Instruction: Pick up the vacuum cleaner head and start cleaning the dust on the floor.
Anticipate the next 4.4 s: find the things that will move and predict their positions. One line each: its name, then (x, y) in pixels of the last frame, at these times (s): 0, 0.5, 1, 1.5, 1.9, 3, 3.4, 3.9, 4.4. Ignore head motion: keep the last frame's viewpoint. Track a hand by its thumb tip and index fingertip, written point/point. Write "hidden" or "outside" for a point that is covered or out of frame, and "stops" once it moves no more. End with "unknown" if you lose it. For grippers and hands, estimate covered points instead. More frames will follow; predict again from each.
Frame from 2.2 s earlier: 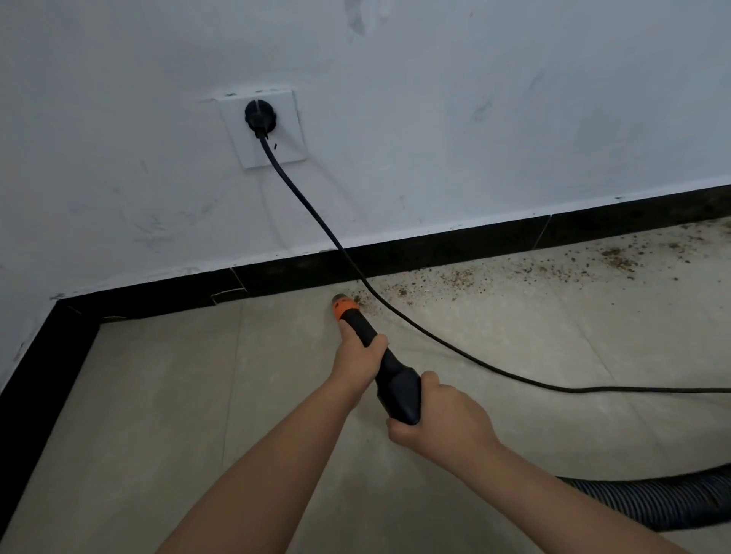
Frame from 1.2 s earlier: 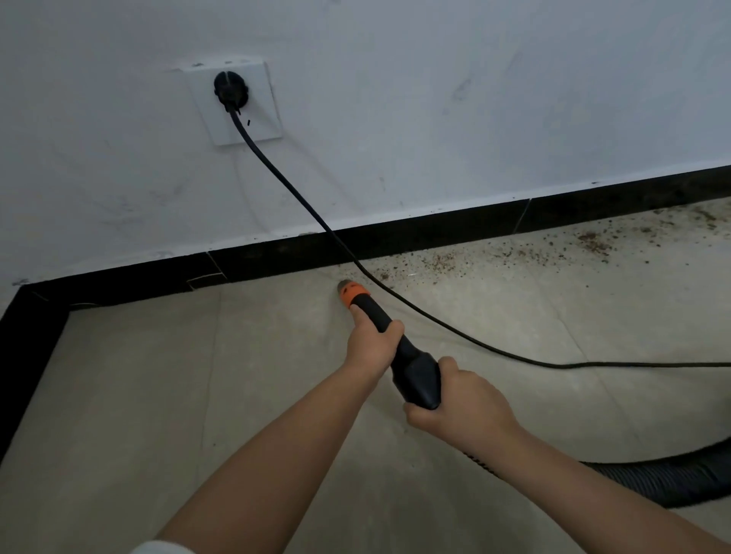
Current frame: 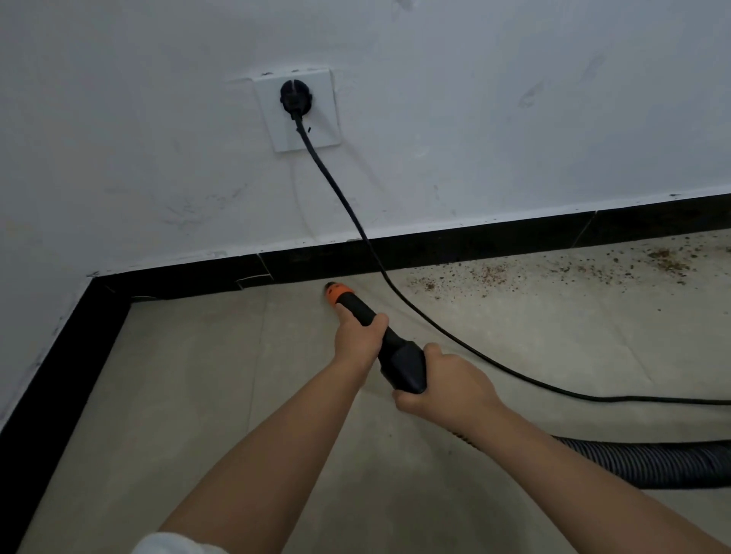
black vacuum hose handle with orange nozzle tip: (384, 338) (266, 396) (229, 408) (341, 398) (298, 427) (475, 385) (483, 380) (463, 360) (469, 329)
left hand: (382, 316)/(342, 298) (257, 372)/(213, 382) (225, 382)/(206, 393) (319, 376)/(285, 413) (279, 407)/(244, 435) (468, 356)/(432, 357) (482, 350)/(437, 330) (453, 331)/(416, 316) (462, 304)/(436, 296)
right hand: (391, 388)/(418, 365) (295, 448)/(307, 412) (255, 460)/(268, 420) (391, 434)/(387, 407) (344, 475)/(344, 437) (536, 465)/(540, 420) (515, 453)/(543, 416) (485, 422)/(510, 391) (489, 383)/(513, 357)

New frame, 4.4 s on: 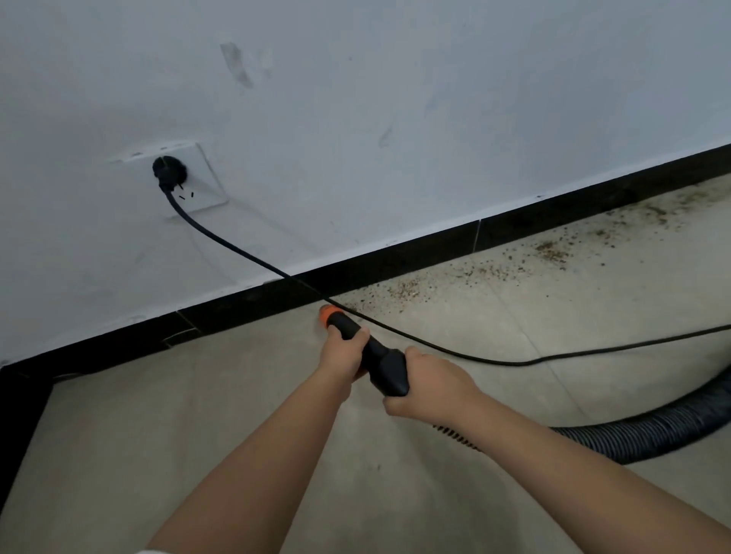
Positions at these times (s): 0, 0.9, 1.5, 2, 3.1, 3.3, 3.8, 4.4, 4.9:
black vacuum hose handle with orange nozzle tip: (370, 350) (365, 345) (388, 336) (407, 331) (263, 353) (213, 371) (123, 399) (86, 471) (108, 488)
left hand: (364, 327)/(346, 323) (364, 324)/(340, 313) (387, 316)/(360, 304) (404, 311)/(377, 299) (254, 336)/(230, 338) (198, 352)/(171, 358) (108, 386)/(78, 395) (74, 462)/(46, 492) (90, 467)/(48, 485)
right hand: (383, 398)/(403, 369) (370, 392)/(394, 369) (393, 381)/(417, 364) (412, 375)/(438, 360) (271, 396)/(290, 371) (223, 413)/(242, 387) (126, 442)/(147, 419) (109, 506)/(120, 474) (135, 545)/(153, 496)

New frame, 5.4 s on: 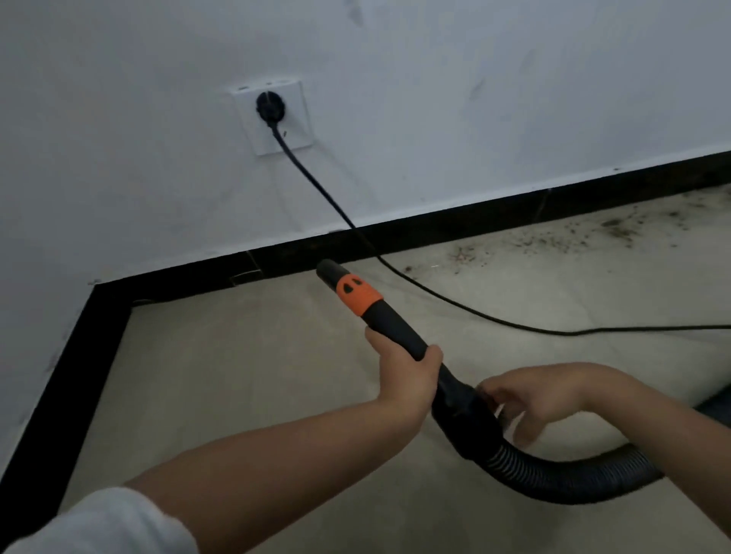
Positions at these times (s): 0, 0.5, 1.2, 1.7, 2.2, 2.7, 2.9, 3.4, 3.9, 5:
black vacuum hose handle with orange nozzle tip: (418, 356) (483, 361) (527, 320) (517, 326) (461, 328) (452, 310) (471, 325) (489, 335) (508, 344) (501, 323)
left hand: (432, 341)/(377, 313) (501, 356)/(456, 322) (504, 291)/(484, 301) (485, 297)/(476, 305) (433, 288)/(427, 305) (427, 272)/(421, 287) (446, 285)/(436, 299) (475, 299)/(444, 296) (492, 308)/(454, 296) (489, 286)/(459, 274)
right hand: (512, 441)/(468, 411) (568, 396)/(542, 398) (616, 410)/(600, 378) (583, 402)/(564, 347) (490, 385)/(505, 353) (473, 362)/(495, 341) (498, 381)/(516, 356) (520, 400)/(536, 371) (536, 409)/(555, 381) (518, 376)/(537, 357)

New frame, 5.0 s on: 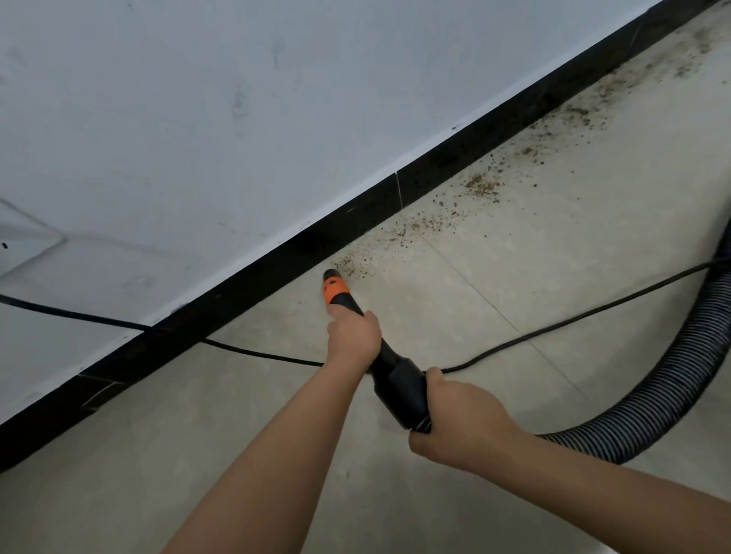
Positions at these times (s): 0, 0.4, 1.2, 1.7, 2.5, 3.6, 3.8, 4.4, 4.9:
black vacuum hose handle with orange nozzle tip: (380, 354) (424, 363) (390, 339) (338, 381) (387, 307) (472, 232) (487, 223) (447, 260) (372, 342)
left hand: (361, 312)/(330, 306) (399, 314)/(361, 308) (363, 301)/(331, 299) (310, 344)/(282, 345) (374, 263)/(354, 256) (469, 191)/(447, 191) (484, 184)/(460, 186) (429, 221)/(407, 221) (342, 301)/(319, 304)
right hand: (407, 420)/(420, 389) (448, 438)/(463, 404) (418, 406)/(430, 374) (380, 443)/(384, 403) (401, 368)/(421, 343) (469, 280)/(495, 267) (484, 269)/(510, 255) (459, 311)/(484, 289) (399, 409)/(419, 366)

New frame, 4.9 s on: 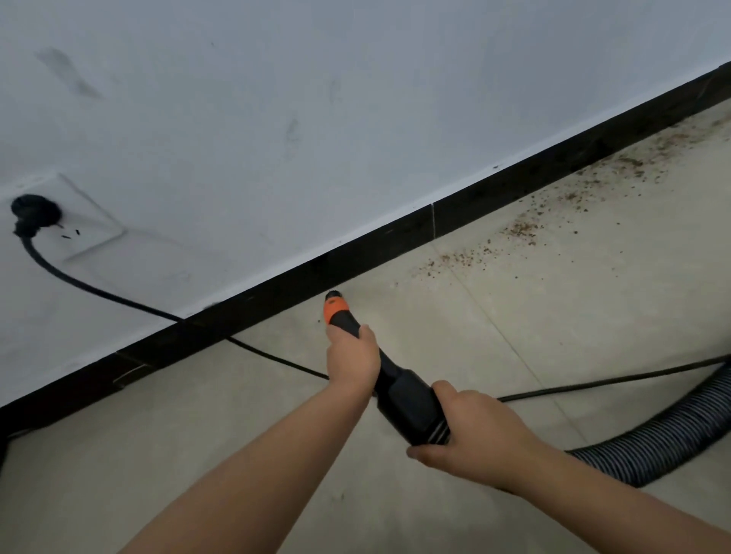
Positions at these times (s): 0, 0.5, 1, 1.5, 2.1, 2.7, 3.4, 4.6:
black vacuum hose handle with orange nozzle tip: (384, 369) (365, 353) (437, 338) (494, 380) (457, 356) (454, 365) (473, 350) (512, 351)
left hand: (361, 323)/(339, 322) (354, 311)/(337, 306) (418, 292)/(389, 285) (454, 340)/(409, 351) (443, 314)/(405, 306) (430, 325)/(394, 317) (455, 307)/(417, 295) (498, 305)/(460, 289)
right hand: (400, 442)/(427, 401) (364, 419)/(396, 390) (438, 407)/(462, 383) (581, 481)/(551, 424) (472, 435)/(509, 403) (467, 427)/(507, 417) (472, 410)/(516, 409) (513, 410)/(556, 413)

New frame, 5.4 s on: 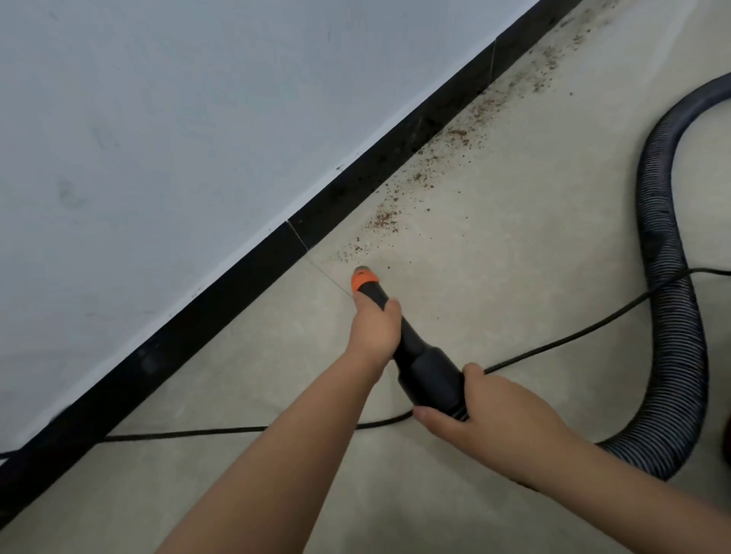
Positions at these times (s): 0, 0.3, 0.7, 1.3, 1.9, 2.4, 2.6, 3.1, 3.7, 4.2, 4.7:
black vacuum hose handle with orange nozzle tip: (407, 342) (392, 326) (370, 315) (487, 345) (390, 298) (471, 314) (442, 304) (463, 355) (473, 290) (438, 272) (405, 251)
left hand: (388, 296)/(363, 287) (374, 284)/(344, 279) (352, 276)/(325, 268) (458, 297)/(411, 290) (376, 260)/(349, 253) (453, 267)/(410, 257) (429, 261)/(392, 255) (434, 308)/(394, 301) (467, 255)/(424, 246) (425, 238)/(389, 234) (392, 222)/(365, 218)
right hand: (408, 402)/(454, 394) (392, 382)/(430, 373) (367, 367)/(406, 355) (495, 421)/(542, 411) (390, 348)/(427, 339) (474, 368)/(509, 363) (447, 355)/(483, 350) (485, 419)/(534, 410) (475, 337)/(511, 338) (440, 313)/(472, 314) (403, 291)/(432, 289)

